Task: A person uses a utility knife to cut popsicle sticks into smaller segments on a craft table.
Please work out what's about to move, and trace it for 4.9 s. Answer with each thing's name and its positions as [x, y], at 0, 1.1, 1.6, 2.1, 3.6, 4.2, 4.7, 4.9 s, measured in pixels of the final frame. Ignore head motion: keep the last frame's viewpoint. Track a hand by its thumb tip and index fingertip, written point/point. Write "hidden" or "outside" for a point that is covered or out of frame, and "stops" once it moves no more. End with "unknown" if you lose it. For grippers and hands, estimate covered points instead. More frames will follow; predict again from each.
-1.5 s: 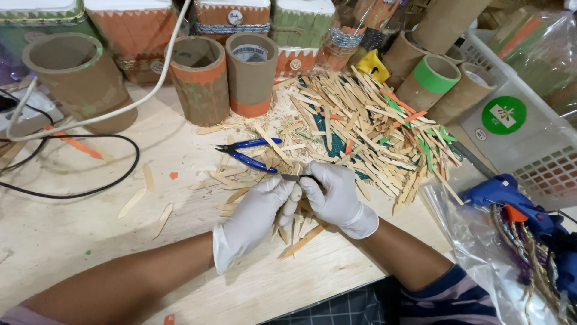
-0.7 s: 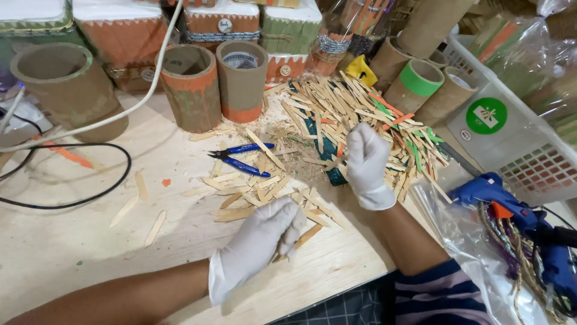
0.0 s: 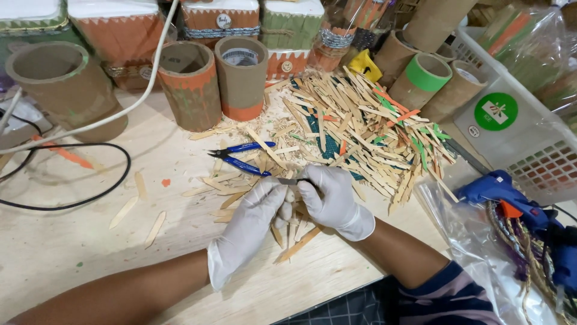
black utility knife: [299, 181] [314, 159] [303, 177] [296, 188] [304, 186] [305, 190] [327, 152] [327, 147]
wooden popsicle stick: [285, 187] [287, 187] [282, 184] [286, 192] [291, 199] [294, 197] [308, 224] [297, 197]
left hand: [286, 185]/[294, 200] [290, 196]/[288, 204] [286, 191]/[287, 198] [284, 197]/[290, 210] [292, 204]/[295, 220] [293, 201]/[299, 211] [307, 230]/[304, 251] [292, 209]/[307, 216]
right hand: [301, 182]/[304, 191] [317, 164]/[328, 180] [305, 180]/[315, 190] [297, 190]/[307, 197] [306, 187]/[314, 196] [310, 193]/[311, 202] [335, 148]/[331, 165] [334, 144]/[337, 164]

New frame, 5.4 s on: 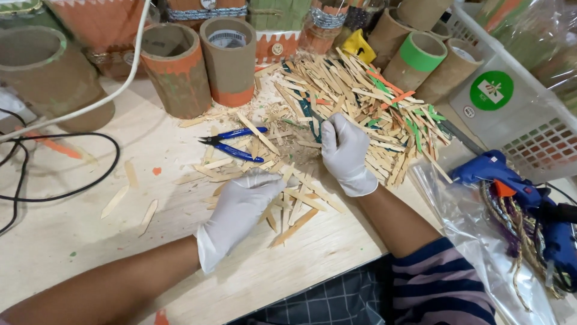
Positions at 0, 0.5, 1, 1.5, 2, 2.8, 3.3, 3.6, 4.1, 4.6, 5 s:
black utility knife: [323, 121] [334, 113] [359, 98] [381, 84] [364, 99] [369, 96] [367, 96] [367, 95] [301, 170] [292, 148] [284, 160]
wooden popsicle stick: hidden hidden hidden [267, 190] [256, 162] hidden hidden hidden hidden hidden hidden
wooden popsicle stick: hidden hidden hidden hidden hidden hidden hidden hidden [264, 151] [271, 161] [276, 174]
left hand: [286, 184]/[284, 176] [283, 176]/[291, 144] [297, 224]/[305, 195] [273, 209]/[293, 154] [267, 185]/[263, 130] [259, 157]/[248, 123] [283, 175]/[276, 139] [289, 185]/[291, 154] [269, 143]/[274, 141] [276, 171]/[286, 169] [275, 168]/[282, 185]
right hand: [326, 122]/[327, 135] [341, 114]/[340, 131] [394, 88]/[403, 89] [369, 87]/[375, 99] [354, 97]/[368, 112] [360, 95]/[368, 98] [357, 96]/[364, 96] [357, 93]/[364, 93] [285, 179]/[284, 169] [289, 154]/[296, 163] [284, 163]/[292, 174]

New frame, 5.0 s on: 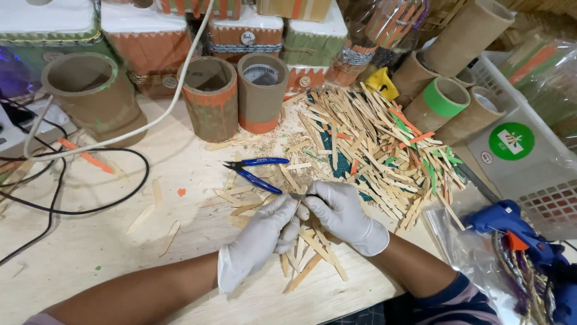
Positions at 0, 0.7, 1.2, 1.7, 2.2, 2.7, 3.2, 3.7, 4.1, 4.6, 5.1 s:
black utility knife: [307, 196] [317, 204] [322, 200] [315, 204] [310, 204] [320, 196] [323, 205] [316, 206] [350, 163] [314, 209] [349, 160]
wooden popsicle stick: [297, 206] [306, 211] [296, 205] [294, 218] [298, 212] [304, 207] [300, 211] [304, 215] [299, 201] [306, 212] [301, 208]
left hand: [296, 200]/[302, 217] [301, 209]/[297, 233] [292, 203]/[296, 226] [291, 206]/[307, 221] [301, 211]/[305, 222] [302, 213]/[300, 228] [302, 215]/[301, 231] [302, 216]/[297, 230] [300, 209]/[302, 224] [302, 214]/[306, 230] [303, 215]/[307, 229]
right hand: [308, 201]/[313, 209] [313, 208]/[325, 211] [322, 203]/[328, 216] [316, 207]/[320, 213] [310, 206]/[319, 212] [320, 198]/[326, 210] [326, 208]/[322, 216] [316, 209]/[329, 213] [355, 162]/[354, 183] [314, 211]/[321, 218] [352, 163]/[355, 182]

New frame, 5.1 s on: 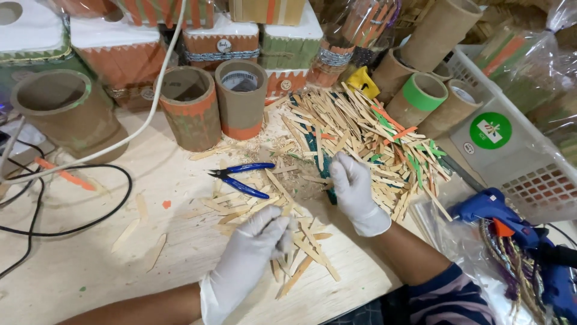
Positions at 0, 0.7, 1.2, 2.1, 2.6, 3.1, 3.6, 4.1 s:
black utility knife: [331, 161] [297, 217] [320, 191] [327, 159] [322, 169] [344, 150] [365, 134] [380, 123]
wooden popsicle stick: [286, 212] [291, 223] [293, 226] [306, 260] [285, 215] hidden hidden hidden
left hand: [288, 219]/[293, 232] [288, 228]/[292, 241] [293, 234]/[296, 250] [305, 268]/[303, 280] [283, 218]/[300, 223] [291, 232]/[285, 188] [304, 297]/[334, 259] [306, 295]/[330, 258]
right hand: [333, 163]/[339, 182] [295, 222]/[305, 224] [329, 196]/[325, 216] [332, 158]/[335, 179] [324, 173]/[331, 189] [343, 148]/[344, 159] [407, 114]/[399, 133] [375, 123]/[383, 120]

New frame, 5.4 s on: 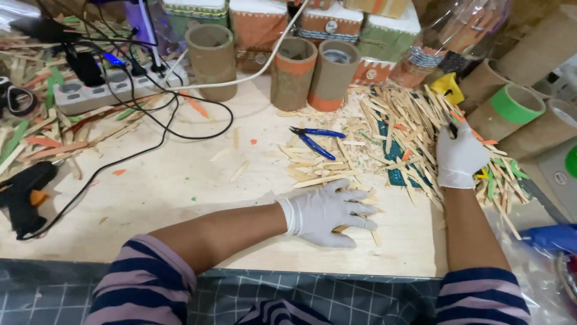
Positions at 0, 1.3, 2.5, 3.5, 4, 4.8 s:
black utility knife: [452, 129] [502, 142] [543, 126] [392, 151] [359, 172] [357, 162]
wooden popsicle stick: hidden hidden [497, 139] [364, 160] [338, 167] [338, 164]
left hand: [355, 246]/[375, 229] [349, 239]/[369, 233] [350, 238]/[370, 235] [341, 179]/[347, 164] [343, 180]/[340, 178] [337, 172]/[344, 178]
right hand: [449, 126]/[454, 130] [497, 148]/[494, 147] [517, 120]/[532, 129] [361, 147]/[366, 145] [333, 170]/[337, 165] [363, 164]/[362, 168]

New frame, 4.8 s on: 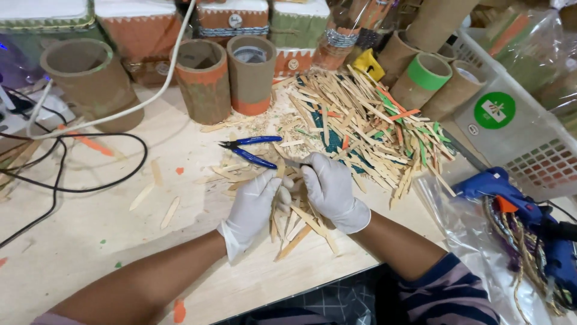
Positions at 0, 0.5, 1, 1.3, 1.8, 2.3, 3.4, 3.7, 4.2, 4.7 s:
black utility knife: [298, 165] [292, 175] [294, 183] [296, 175] [305, 176] [295, 184] [300, 178] [295, 182] [301, 181] [311, 174]
wooden popsicle stick: [280, 171] [285, 180] [288, 193] [286, 185] [288, 182] [293, 192] [285, 189] [290, 190] [294, 190] [293, 185]
left hand: [281, 179]/[291, 184] [282, 181]/[291, 194] [289, 195]/[285, 206] [285, 182]/[281, 202] [288, 188]/[294, 204] [289, 191]/[292, 209] [286, 183]/[293, 198] [292, 191]/[296, 203] [290, 189]/[291, 208] [292, 191]/[299, 204]
right hand: [305, 167]/[305, 169] [297, 178]/[298, 179] [293, 185]/[300, 188] [300, 176]/[308, 182] [311, 177]/[313, 186] [301, 185]/[304, 191] [307, 179]/[308, 184] [299, 182]/[304, 189] [305, 180]/[314, 187] [318, 174]/[317, 186]

